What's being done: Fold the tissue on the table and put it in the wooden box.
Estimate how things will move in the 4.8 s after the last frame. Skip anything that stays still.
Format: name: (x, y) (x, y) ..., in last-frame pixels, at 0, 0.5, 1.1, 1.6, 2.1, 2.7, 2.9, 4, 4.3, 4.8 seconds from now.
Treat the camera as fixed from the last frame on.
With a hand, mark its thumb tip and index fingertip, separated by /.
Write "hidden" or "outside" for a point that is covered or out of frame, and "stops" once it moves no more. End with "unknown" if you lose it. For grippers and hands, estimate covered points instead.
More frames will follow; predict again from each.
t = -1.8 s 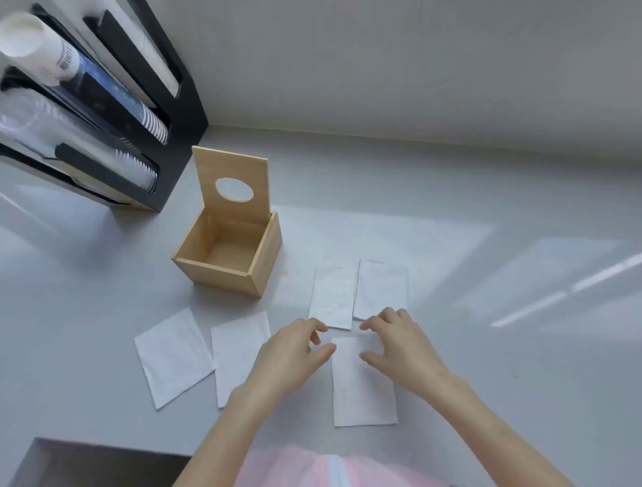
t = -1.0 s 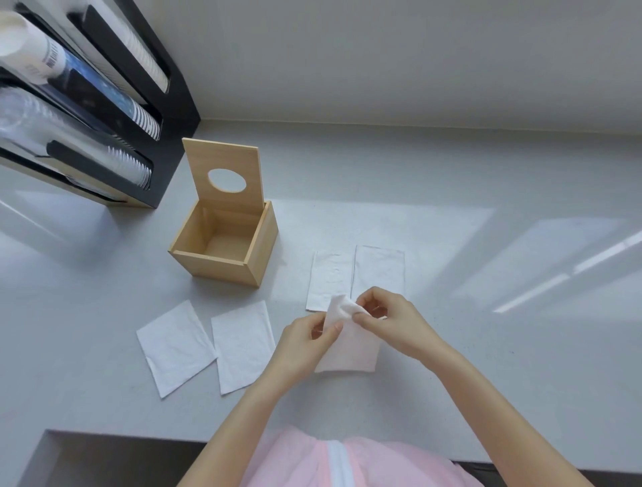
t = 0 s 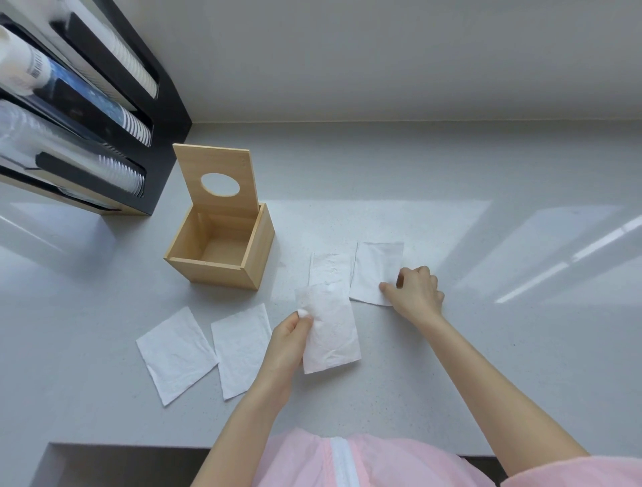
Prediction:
white folded tissue: (377, 272) (370, 279) (335, 323) (301, 325) (299, 326) hidden hidden hidden hidden hidden
narrow white folded tissue: (330, 272) (330, 272) (330, 272) (330, 272) (324, 280) (317, 316) (305, 333) (52, 336) (44, 335) hidden
white folded tissue: (243, 349) (243, 349) (243, 349) (243, 349) (243, 349) (243, 349) (243, 349) (227, 350) (216, 337) (137, 335)
left hand: (310, 315)/(330, 318) (314, 315)/(335, 312) (304, 301)/(330, 303) (290, 314)/(301, 304) (286, 315)/(300, 307) (293, 313)/(314, 303) (288, 313)/(307, 307) (161, 323)/(173, 315) (159, 319)/(171, 312) (157, 324)/(182, 323)
right hand: (387, 283)/(397, 287) (374, 283)/(370, 278) (349, 327)/(347, 322) (351, 285)/(355, 290) (344, 287)/(346, 283) (333, 320)/(331, 308) (324, 332)/(322, 319) (261, 334)/(270, 331) (257, 320)/(255, 322) (180, 322)/(181, 316)

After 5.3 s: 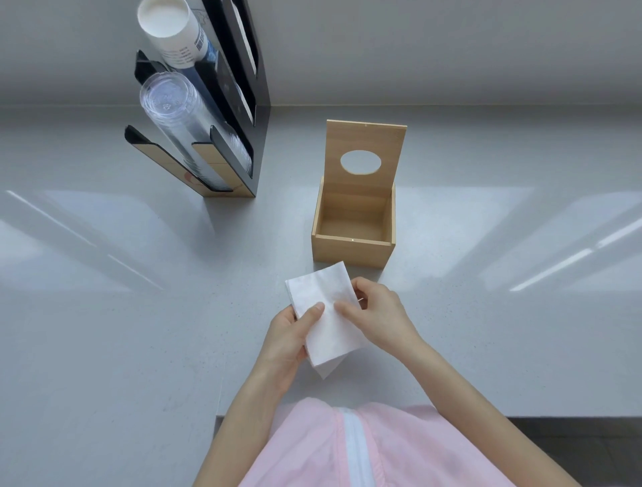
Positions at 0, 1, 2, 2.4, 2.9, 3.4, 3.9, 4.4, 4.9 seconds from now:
white folded tissue: (327, 314) (285, 311) hidden hidden hidden hidden hidden hidden hidden
white folded tissue: (326, 369) (344, 305) (310, 312) (309, 311) (318, 289) (342, 278) (361, 211) (356, 221) (356, 230)
left hand: (321, 302)/(332, 300) (279, 305)/(284, 298) (278, 286)/(313, 284) (302, 303)/(313, 293) (300, 285)/(308, 278) (308, 263)/(314, 266) (331, 190)/(326, 194) (328, 198)/(329, 201) (333, 215)/(336, 219)
right hand: (337, 298)/(336, 298) (361, 301)/(362, 301) (328, 305)/(325, 298) (328, 296)/(336, 281) (342, 301)/(339, 290) (376, 266)/(367, 266) (396, 198)/(405, 188) (389, 207)/(382, 213) (378, 217)/(370, 219)

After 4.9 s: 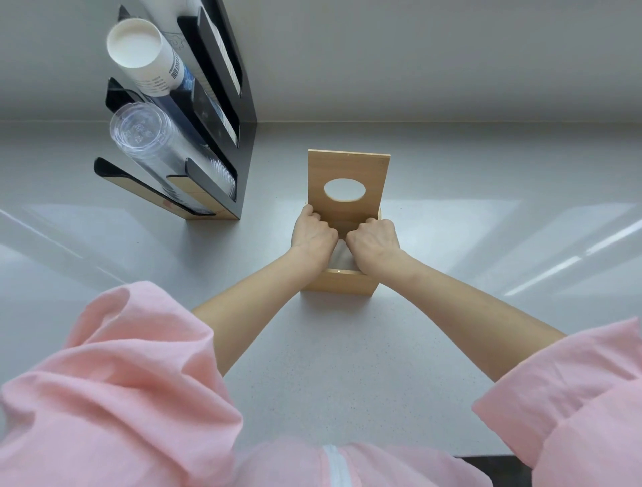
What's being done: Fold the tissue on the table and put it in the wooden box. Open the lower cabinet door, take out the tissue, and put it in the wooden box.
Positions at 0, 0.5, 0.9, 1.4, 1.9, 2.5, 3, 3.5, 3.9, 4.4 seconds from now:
white cabinet door: hidden hidden hidden hidden (355, 477) (355, 477) (355, 477) (355, 477) (355, 477) (339, 455)
left hand: (317, 242)/(320, 245) (316, 245)/(318, 252) (326, 245)/(331, 247) (329, 288)/(324, 250) (364, 400)/(334, 344) outside/(334, 467) outside outside outside/(371, 446) (387, 466)/(374, 426)
right hand: (363, 243)/(356, 245) (366, 248)/(356, 253) (361, 251)/(346, 252) (378, 296)/(369, 256) (420, 416)/(409, 356) outside/(427, 456) outside outside/(417, 479) outside/(420, 435) (422, 465)/(418, 421)

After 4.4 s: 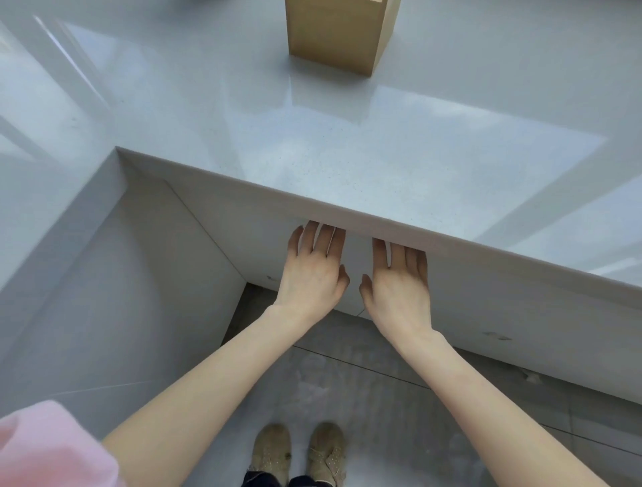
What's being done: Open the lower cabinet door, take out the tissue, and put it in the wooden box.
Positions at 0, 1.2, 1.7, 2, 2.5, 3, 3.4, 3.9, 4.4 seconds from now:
white cabinet door: (284, 251) (221, 308) (185, 318) (162, 314) (157, 317) (127, 319) stops
left hand: (331, 278)/(330, 232) (249, 365)/(244, 350) (139, 407)/(154, 374) (83, 418)/(114, 373) (102, 413)/(131, 365) (205, 359)/(201, 296) (253, 322)/(243, 268) (285, 286)/(279, 243) (304, 256)/(296, 228)
right hand: (371, 293)/(382, 245) (287, 429)/(264, 376) outside/(140, 441) outside/(81, 451) outside/(139, 420) (234, 395)/(259, 334) (282, 362)/(303, 309) (310, 315)/(330, 278) (320, 278)/(335, 247)

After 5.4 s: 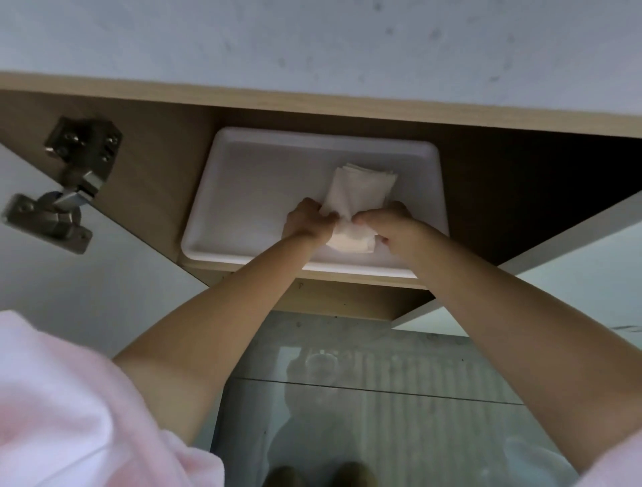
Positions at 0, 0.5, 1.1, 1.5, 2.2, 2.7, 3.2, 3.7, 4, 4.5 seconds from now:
stack of white tissues: (357, 207) (349, 250) hidden hidden hidden hidden hidden hidden hidden hidden
left hand: (335, 211)/(323, 216) (319, 258)/(306, 262) (203, 425)/(246, 341) unknown
right hand: (349, 218)/(365, 214) (345, 272)/(361, 258) outside/(312, 432) unknown

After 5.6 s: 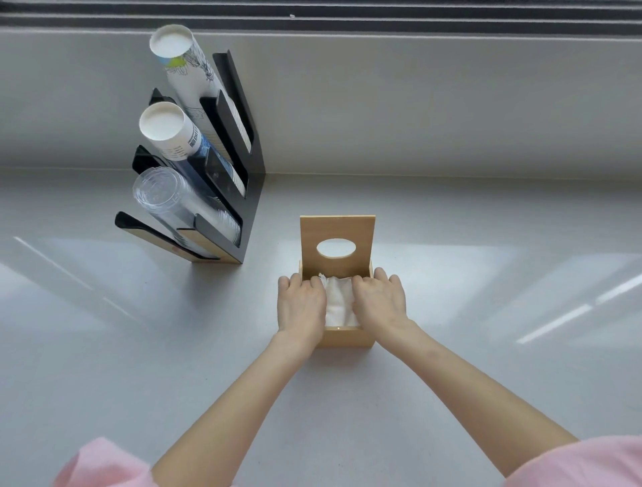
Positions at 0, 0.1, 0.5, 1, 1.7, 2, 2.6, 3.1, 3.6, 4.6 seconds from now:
wooden box lid with oval hole: (336, 247) (336, 247) (336, 247) (336, 247) (336, 247) (336, 247) (336, 247) (338, 262) (337, 287) (337, 292)
left hand: (308, 304)/(308, 290) (308, 301)/(314, 289) (316, 296)/(315, 278) (322, 313)/(310, 311) (312, 275)/(317, 263) (303, 242)/(293, 218) (315, 220)/(312, 216) (314, 253)/(316, 245) (315, 320)/(320, 303) (312, 331)/(321, 313)
right hand: (367, 294)/(359, 286) (367, 295)/(358, 288) (365, 293)/(358, 280) (360, 301)/(369, 316) (377, 284)/(365, 283) (380, 242)/(372, 219) (361, 228)/(354, 219) (364, 256)/(355, 247) (364, 311)/(353, 301) (368, 326)/(353, 309)

